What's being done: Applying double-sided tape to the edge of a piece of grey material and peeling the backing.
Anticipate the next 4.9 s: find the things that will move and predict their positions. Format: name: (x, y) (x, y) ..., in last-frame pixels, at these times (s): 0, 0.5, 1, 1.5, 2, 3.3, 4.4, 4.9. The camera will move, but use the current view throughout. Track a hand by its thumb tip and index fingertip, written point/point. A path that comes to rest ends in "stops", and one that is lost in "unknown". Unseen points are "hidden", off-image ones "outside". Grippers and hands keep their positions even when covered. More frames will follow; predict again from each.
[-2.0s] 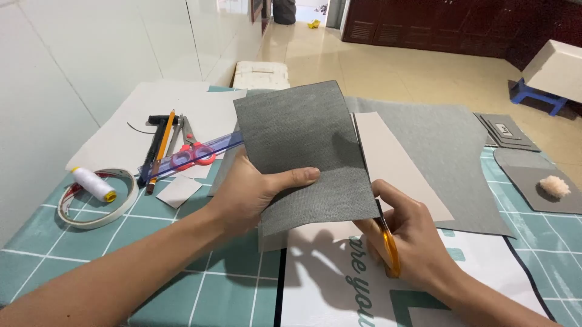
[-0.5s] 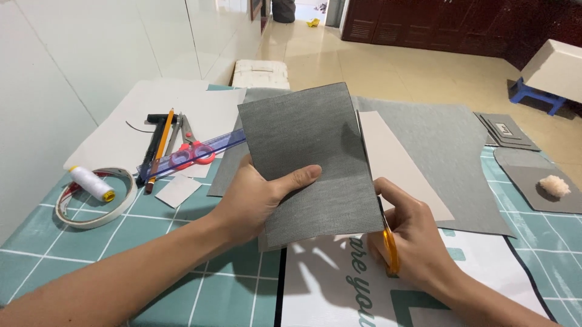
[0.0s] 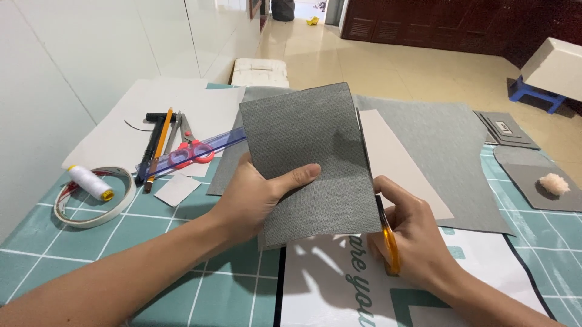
grey rectangular piece of material: (310, 163) (309, 163) (310, 164) (311, 167) (312, 168) (323, 181) (326, 186) (305, 159)
orange-handled scissors: (382, 214) (380, 212) (383, 213) (382, 212) (382, 211) (386, 206) (387, 204) (381, 189)
left hand: (318, 168)/(310, 158) (317, 168)/(307, 163) (318, 170)/(312, 158) (320, 171)/(313, 158) (319, 172)/(312, 159) (330, 185)/(325, 161) (331, 188)/(320, 166) (314, 162)/(303, 141)
right hand: (369, 229)/(351, 211) (374, 234)/(347, 205) (353, 221)/(347, 207) (362, 228)/(349, 206) (368, 231)/(355, 213) (352, 215)/(352, 202) (354, 210)/(359, 201) (361, 192)/(362, 204)

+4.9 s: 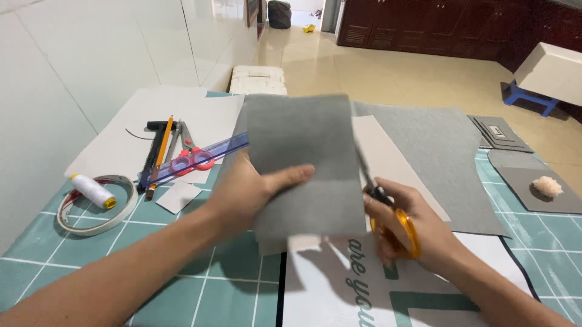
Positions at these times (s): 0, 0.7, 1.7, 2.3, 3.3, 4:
grey rectangular piece of material: (305, 166) (246, 129) (243, 156) stops
orange-handled scissors: (378, 194) (427, 184) (470, 187) stops
left hand: (313, 169)/(302, 148) (245, 113)/(218, 137) (424, 257)/(369, 192) (256, 267)/(209, 208) (224, 234)/(222, 199) (180, 291)/(145, 229)
right hand: (359, 197)/(360, 209) (398, 197)/(440, 179) (405, 189)/(372, 161) (405, 185)/(373, 164) (397, 184)/(372, 164) (402, 185)/(372, 163)

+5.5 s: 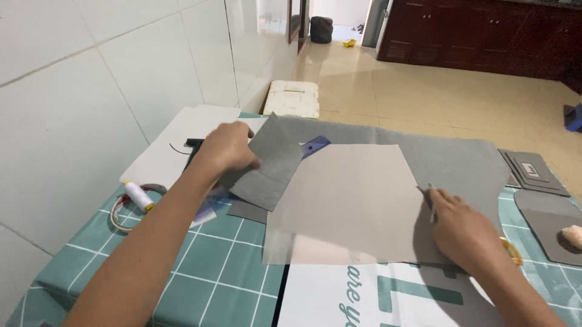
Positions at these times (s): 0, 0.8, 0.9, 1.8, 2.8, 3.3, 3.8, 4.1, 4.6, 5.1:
grey rectangular piece of material: (266, 163) (300, 171) (306, 173) (317, 231) (325, 230) (324, 231) (332, 233) stops
roll of double-sided tape: (136, 208) (136, 208) (136, 208) (136, 208) (136, 208) (140, 208) (236, 180) (351, 204) (364, 195) (365, 187)
spool of white thread: (138, 196) (138, 196) (138, 196) (138, 196) (167, 161) (164, 168) stops
blue transparent ruler: (311, 148) hidden hidden (255, 182) stops
left hand: (258, 167)/(249, 136) (286, 155)/(279, 152) (295, 153)/(298, 160) (318, 255)/(308, 201) (177, 166)/(170, 162) (158, 233)/(144, 226) (220, 192)/(237, 195) (338, 212)/(349, 214) (344, 208)/(353, 206) (255, 119)/(239, 136)
right hand: (446, 218)/(432, 188) (345, 220)/(351, 189) (354, 223)/(348, 201) (319, 249)/(334, 193) (320, 249)/(321, 201) (321, 249)/(322, 202) (331, 235)/(338, 179) (370, 212)/(369, 224) (371, 205)/(368, 210) (376, 201)/(374, 206)

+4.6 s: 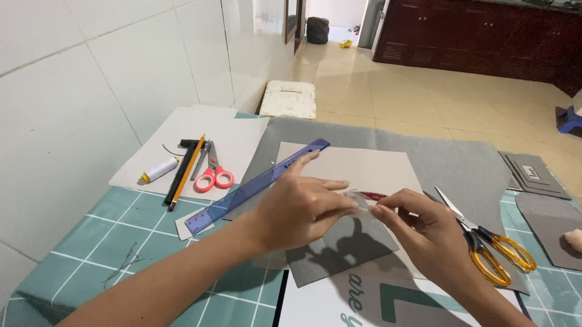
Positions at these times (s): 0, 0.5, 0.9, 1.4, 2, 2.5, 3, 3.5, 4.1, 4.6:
roll of double-sided tape: (368, 200) (369, 191) (363, 191) (347, 202) (365, 190) (358, 209) (351, 228) (361, 235) (346, 215) (358, 200)
left hand: (348, 213)/(357, 211) (254, 119)/(237, 136) (325, 194)/(335, 164) (335, 190)/(344, 196) (274, 161)/(277, 117) (342, 213)/(348, 200) (348, 243)/(362, 219) (335, 233)/(351, 227) (340, 227)/(340, 221) (339, 204)/(331, 195)
right hand: (375, 211)/(371, 215) (380, 206)/(377, 211) (372, 211)/(367, 214) (363, 217)/(358, 226) (383, 199)/(367, 204) (394, 197)/(391, 226) (361, 237)/(351, 247) (394, 234)/(383, 260) (364, 237)/(354, 249) (361, 228)/(356, 242)

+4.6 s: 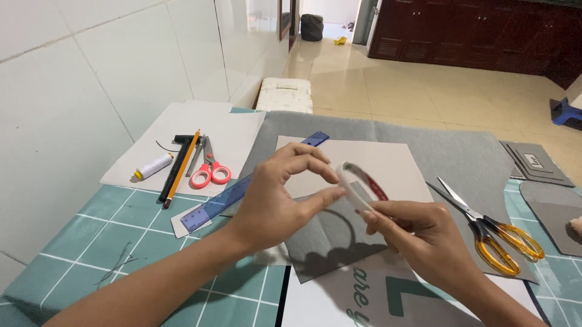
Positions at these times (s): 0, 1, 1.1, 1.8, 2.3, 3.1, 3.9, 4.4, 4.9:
grey rectangular piece of material: (336, 236) (336, 236) (336, 236) (336, 236) (336, 233) (343, 246) stops
roll of double-sided tape: (364, 189) (372, 186) (373, 186) (352, 183) (366, 178) (362, 185) (393, 191) (393, 181) (384, 183)
left hand: (345, 192)/(337, 183) (344, 189)/(336, 177) (346, 194)/(341, 180) (327, 202)/(324, 202) (335, 226)/(318, 182) (330, 192)/(328, 185) (299, 201)/(296, 202) (281, 204)/(281, 205) (275, 206)/(274, 206)
right hand: (368, 218)/(362, 233) (363, 217)/(359, 208) (361, 218)/(359, 210) (363, 218)/(356, 208) (368, 210)/(365, 198) (364, 217)/(361, 206) (391, 203)/(385, 199) (394, 206)/(387, 196) (386, 204)/(378, 195)

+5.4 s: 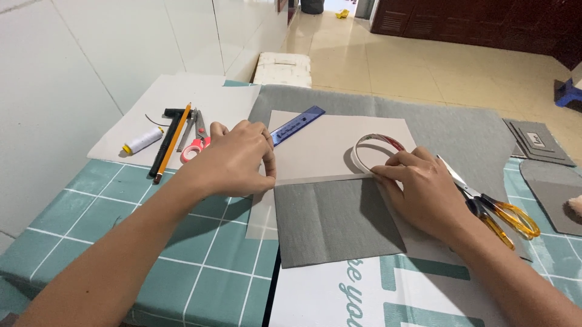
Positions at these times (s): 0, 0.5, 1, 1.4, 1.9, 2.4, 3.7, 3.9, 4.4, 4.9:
orange-handled scissors: (477, 199) (477, 199) (477, 199) (477, 199) (477, 199) (477, 199) (494, 184) (458, 165) (407, 167) (399, 167)
roll of double-sided tape: (379, 156) (384, 158) (384, 158) (390, 155) (381, 141) (355, 150) (308, 136) (304, 132) (315, 136) (315, 140)
left hand: (270, 181)/(265, 184) (272, 183)/(269, 185) (273, 182)/(268, 185) (276, 168)/(268, 168) (345, 167)/(344, 114) (358, 182)/(361, 146) (321, 157)/(322, 132) (315, 155)/(318, 130) (319, 168)/(322, 140) (318, 171)/(324, 145)
right hand: (382, 179)/(372, 169) (383, 179)/(377, 171) (383, 179)/(377, 169) (388, 173)/(378, 163) (387, 160)/(378, 144) (366, 171)/(352, 163) (498, 202)/(505, 181) (463, 194)/(455, 154) (428, 190)/(407, 160) (423, 183)/(398, 160)

